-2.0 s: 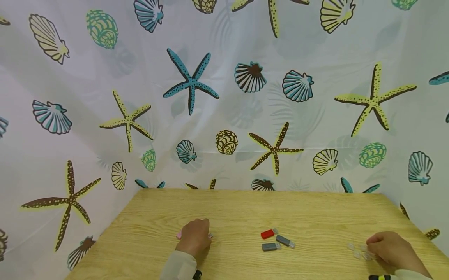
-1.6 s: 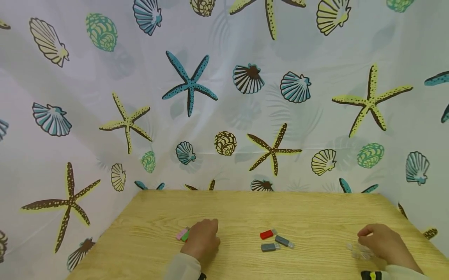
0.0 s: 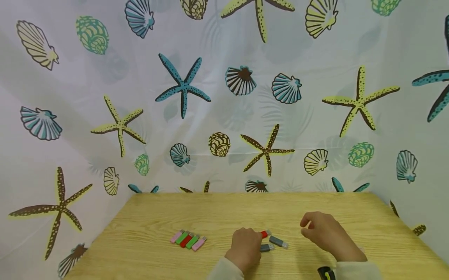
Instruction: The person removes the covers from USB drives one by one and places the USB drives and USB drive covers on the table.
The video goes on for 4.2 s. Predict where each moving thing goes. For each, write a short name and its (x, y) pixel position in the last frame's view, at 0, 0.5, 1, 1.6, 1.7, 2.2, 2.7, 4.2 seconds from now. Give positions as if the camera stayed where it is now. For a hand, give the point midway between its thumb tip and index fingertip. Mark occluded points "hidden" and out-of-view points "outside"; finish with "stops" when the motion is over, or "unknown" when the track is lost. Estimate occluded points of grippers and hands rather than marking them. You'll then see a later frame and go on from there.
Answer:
gray USB drive: (265, 248) (264, 248) (259, 246) (254, 232) (256, 234) (262, 246) (263, 249) (258, 259)
clear USB cap: (272, 247) (271, 246) (267, 243) (264, 231) (266, 232) (275, 244) (276, 249) hidden
left hand: (255, 243) (253, 242) (253, 242) (248, 232) (249, 233) (253, 242) (255, 245) (266, 259)
right hand: (298, 225) (294, 226) (292, 226) (281, 231) (279, 233) (270, 243) (271, 252) (267, 263)

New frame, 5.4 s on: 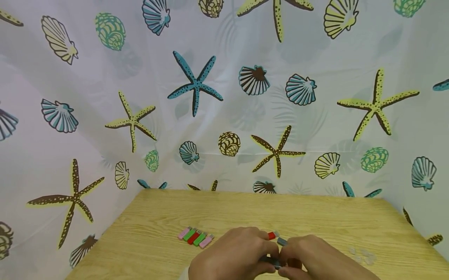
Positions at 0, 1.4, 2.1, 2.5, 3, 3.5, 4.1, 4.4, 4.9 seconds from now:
gray USB drive: (269, 261) (267, 246) (252, 236) (241, 229) (229, 228) (223, 237) (219, 245) (220, 246) hidden
clear USB cap: hidden (279, 246) (287, 240) (306, 229) (324, 222) (336, 219) (351, 219) (355, 225) (354, 236)
left hand: (277, 261) (269, 245) (254, 235) (242, 228) (230, 227) (220, 237) (216, 239) (216, 241) (219, 237)
right hand: (277, 266) (273, 244) (282, 237) (298, 226) (316, 218) (328, 216) (342, 215) (346, 219) (346, 231)

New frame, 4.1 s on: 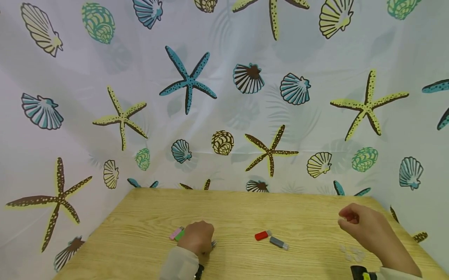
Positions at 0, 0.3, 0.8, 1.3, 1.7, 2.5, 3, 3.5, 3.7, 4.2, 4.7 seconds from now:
clear USB cap: (342, 219) (345, 224) (344, 235) hidden hidden hidden hidden hidden hidden hidden hidden
right hand: (333, 214) (337, 218) (336, 229) (324, 241) (324, 243) (327, 244) (328, 244) (330, 245) (330, 245) (320, 239) (307, 236)

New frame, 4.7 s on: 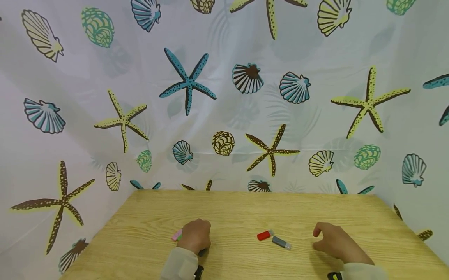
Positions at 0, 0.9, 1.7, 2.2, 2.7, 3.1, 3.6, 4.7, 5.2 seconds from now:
gray USB drive: (279, 242) (279, 242) (279, 244) (280, 239) (270, 239) (263, 244) (256, 252) stops
clear USB cap: (288, 247) (288, 245) hidden hidden (279, 241) (273, 247) (268, 254) stops
left hand: (208, 235) (215, 232) (219, 234) (226, 233) (237, 235) (246, 240) (255, 250) (261, 253) (258, 254)
right hand: (309, 236) (286, 241) (286, 243) (287, 239) (276, 239) (271, 243) (265, 251) (259, 252) (261, 257)

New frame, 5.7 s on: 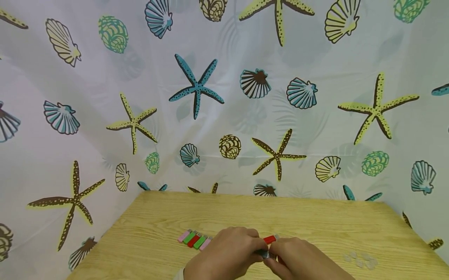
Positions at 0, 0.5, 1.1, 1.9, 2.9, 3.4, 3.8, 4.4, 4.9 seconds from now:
gray USB drive: (262, 254) (263, 255) (264, 255) (264, 258) (264, 257) (263, 252) (262, 250) (258, 249) (254, 242)
clear USB cap: hidden hidden hidden hidden hidden (270, 252) (270, 252) (278, 250) (288, 239)
left hand: (264, 253) (265, 254) (266, 254) (267, 254) (266, 254) (265, 250) (264, 249) (261, 249) (258, 242)
right hand: (268, 260) (271, 262) (272, 261) (271, 263) (271, 261) (269, 252) (268, 249) (274, 247) (282, 237)

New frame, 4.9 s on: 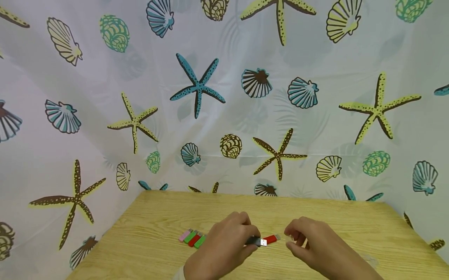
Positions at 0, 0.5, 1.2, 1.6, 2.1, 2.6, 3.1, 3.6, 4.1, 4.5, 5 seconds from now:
gray USB drive: (255, 241) (247, 233) (238, 231) (234, 233) (231, 236) (227, 241) (225, 245) (224, 247) hidden hidden hidden
clear USB cap: (289, 239) (299, 233) (310, 229) (320, 230) (325, 232) (329, 234) hidden hidden hidden hidden hidden
left hand: (259, 241) (250, 233) (241, 231) (237, 232) (232, 236) (226, 241) (222, 241) stops
right hand: (283, 237) (292, 232) (303, 227) (313, 226) (319, 228) (322, 230) (326, 231) (328, 232) (331, 234) (333, 239) (337, 243)

